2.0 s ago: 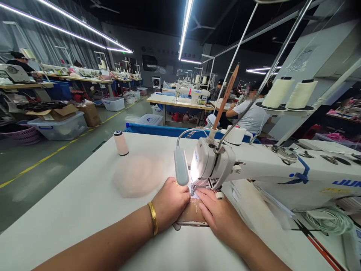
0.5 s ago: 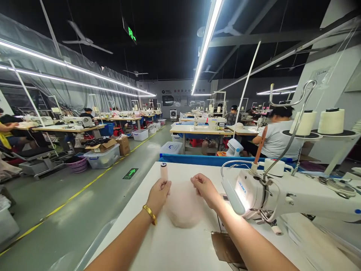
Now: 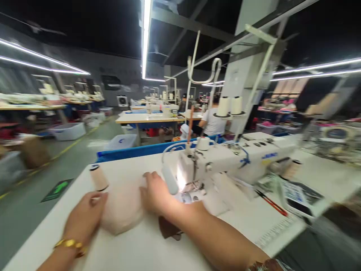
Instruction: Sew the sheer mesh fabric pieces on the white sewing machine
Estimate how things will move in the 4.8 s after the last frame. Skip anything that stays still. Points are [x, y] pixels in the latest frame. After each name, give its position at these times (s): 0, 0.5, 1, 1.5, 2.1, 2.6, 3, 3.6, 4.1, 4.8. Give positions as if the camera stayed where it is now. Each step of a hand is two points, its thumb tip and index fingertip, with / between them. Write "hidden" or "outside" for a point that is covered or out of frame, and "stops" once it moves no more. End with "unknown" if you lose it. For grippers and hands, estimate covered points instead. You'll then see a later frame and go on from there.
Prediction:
sheer pale pink mesh piece: [123, 206] [137, 201] stops
sheer pale pink mesh piece: hidden hidden [207, 243] [202, 247] [195, 249] [196, 237] [200, 238] [200, 241] stops
left hand: [107, 191]/[105, 196] [161, 214]/[159, 212] [198, 235]/[197, 237] [206, 232]/[194, 235] [192, 223]/[187, 223] [194, 211]/[189, 219] [196, 213]/[190, 219] [198, 215]/[192, 217] [199, 215]/[192, 214] [201, 216]/[192, 215]
right hand: [143, 189]/[144, 181] [209, 264]/[206, 249] [217, 223]/[218, 230] [211, 242]/[202, 239] [212, 245]/[202, 238] [194, 212]/[195, 213] [195, 211]/[199, 215] [195, 215]/[198, 218] [195, 214]/[200, 219] [196, 215]/[201, 221]

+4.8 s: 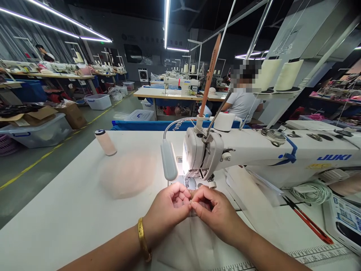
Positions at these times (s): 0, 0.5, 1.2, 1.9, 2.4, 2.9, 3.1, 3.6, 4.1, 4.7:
sheer pale pink mesh piece: [191, 235] [191, 235] [192, 233] [192, 232] [191, 234] [191, 233] [191, 234] [192, 234] [191, 231] [197, 249]
left hand: [197, 208]/[187, 203] [194, 208]/[185, 207] [197, 203]/[190, 204] [197, 203]/[189, 206] [195, 205]/[188, 206] [194, 206]/[186, 207] [193, 206]/[186, 206] [196, 206]/[188, 202] [195, 201]/[190, 205] [204, 225]/[185, 234]
right hand: [192, 204]/[196, 211] [193, 205]/[197, 211] [194, 203]/[197, 209] [194, 201]/[194, 204] [193, 201]/[196, 208] [194, 202]/[196, 209] [194, 202]/[197, 210] [194, 203]/[199, 210] [193, 199]/[191, 202] [197, 216]/[202, 227]

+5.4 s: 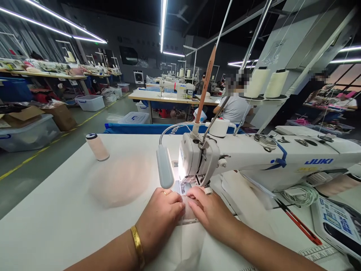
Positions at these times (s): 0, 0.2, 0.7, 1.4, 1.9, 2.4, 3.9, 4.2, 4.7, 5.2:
sheer pale pink mesh piece: [187, 230] [187, 225] [189, 216] [188, 199] [190, 198] [188, 214] [186, 206] [185, 201] [183, 201] [182, 197]
left hand: [180, 203]/[183, 213] [181, 203]/[183, 210] [182, 210]/[185, 204] [176, 209]/[178, 208] [187, 203]/[186, 216] [179, 217]/[187, 227] [178, 210]/[183, 221] [179, 205]/[182, 212] [178, 200]/[179, 208] [176, 195]/[177, 200]
right hand: [193, 200]/[187, 202] [195, 202]/[184, 205] [197, 196]/[186, 196] [200, 199]/[196, 203] [203, 196]/[201, 205] [197, 220]/[196, 225] [195, 215]/[189, 221] [196, 208]/[187, 213] [195, 206]/[185, 209] [193, 201]/[184, 200]

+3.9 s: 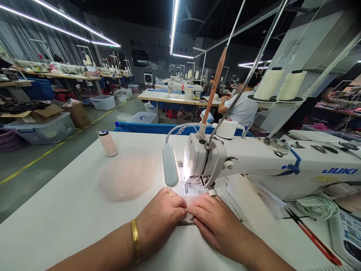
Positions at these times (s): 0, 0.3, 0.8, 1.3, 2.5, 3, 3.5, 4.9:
sheer pale pink mesh piece: [189, 206] [188, 202] [187, 201] [186, 197] [188, 211] [185, 205] [190, 204] [187, 194]
left hand: [182, 209]/[186, 221] [182, 204]/[185, 212] [181, 200]/[182, 207] [179, 195]/[180, 200] [182, 209]/[183, 216] [181, 202]/[180, 205] [185, 227]/[181, 225] unknown
right hand: [198, 216]/[191, 221] [199, 210]/[190, 214] [199, 207]/[189, 209] [197, 202]/[188, 200] [202, 212]/[196, 219] [202, 206]/[188, 202] [199, 222]/[189, 222] [200, 201]/[189, 194]

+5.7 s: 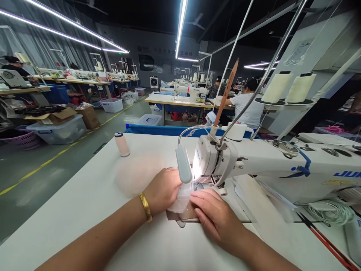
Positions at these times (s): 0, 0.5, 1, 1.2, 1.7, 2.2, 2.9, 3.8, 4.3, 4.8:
sheer pale pink mesh piece: [182, 200] [183, 216] [180, 215] [184, 215] [192, 216] [193, 216] [193, 218] [198, 214] [198, 205] [198, 202]
left hand: [182, 184]/[185, 189] [171, 204]/[172, 208] unknown
right hand: [201, 209]/[188, 202] [195, 226]/[185, 231] [201, 218]/[203, 228] [201, 212]/[210, 224] [200, 203]/[199, 204] [204, 204]/[204, 211] [203, 205]/[204, 213] [206, 201]/[201, 211] [206, 197]/[197, 198] [208, 204]/[196, 201]

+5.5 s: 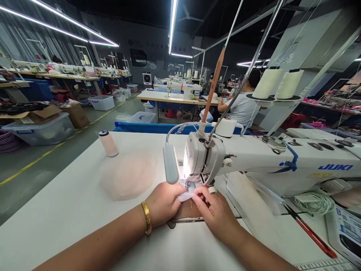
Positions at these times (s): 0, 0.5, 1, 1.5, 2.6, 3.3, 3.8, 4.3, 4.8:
sheer pale pink mesh piece: [187, 194] [189, 202] [188, 198] [187, 195] [186, 191] [179, 206] [189, 200] [188, 199] [188, 196]
left hand: [179, 197]/[184, 203] [180, 208]/[183, 220] [179, 202]/[182, 211] [180, 199]/[182, 207] [178, 195]/[177, 202] [178, 190]/[177, 197] [183, 206]/[187, 211] [182, 204]/[186, 212] [181, 201]/[185, 208]
right hand: [196, 194]/[194, 201] [203, 210]/[199, 221] [202, 206]/[196, 217] [200, 203]/[189, 209] [200, 198]/[187, 197] [199, 205]/[194, 212] [201, 206]/[191, 211] [203, 207]/[189, 209] [205, 204]/[189, 200]

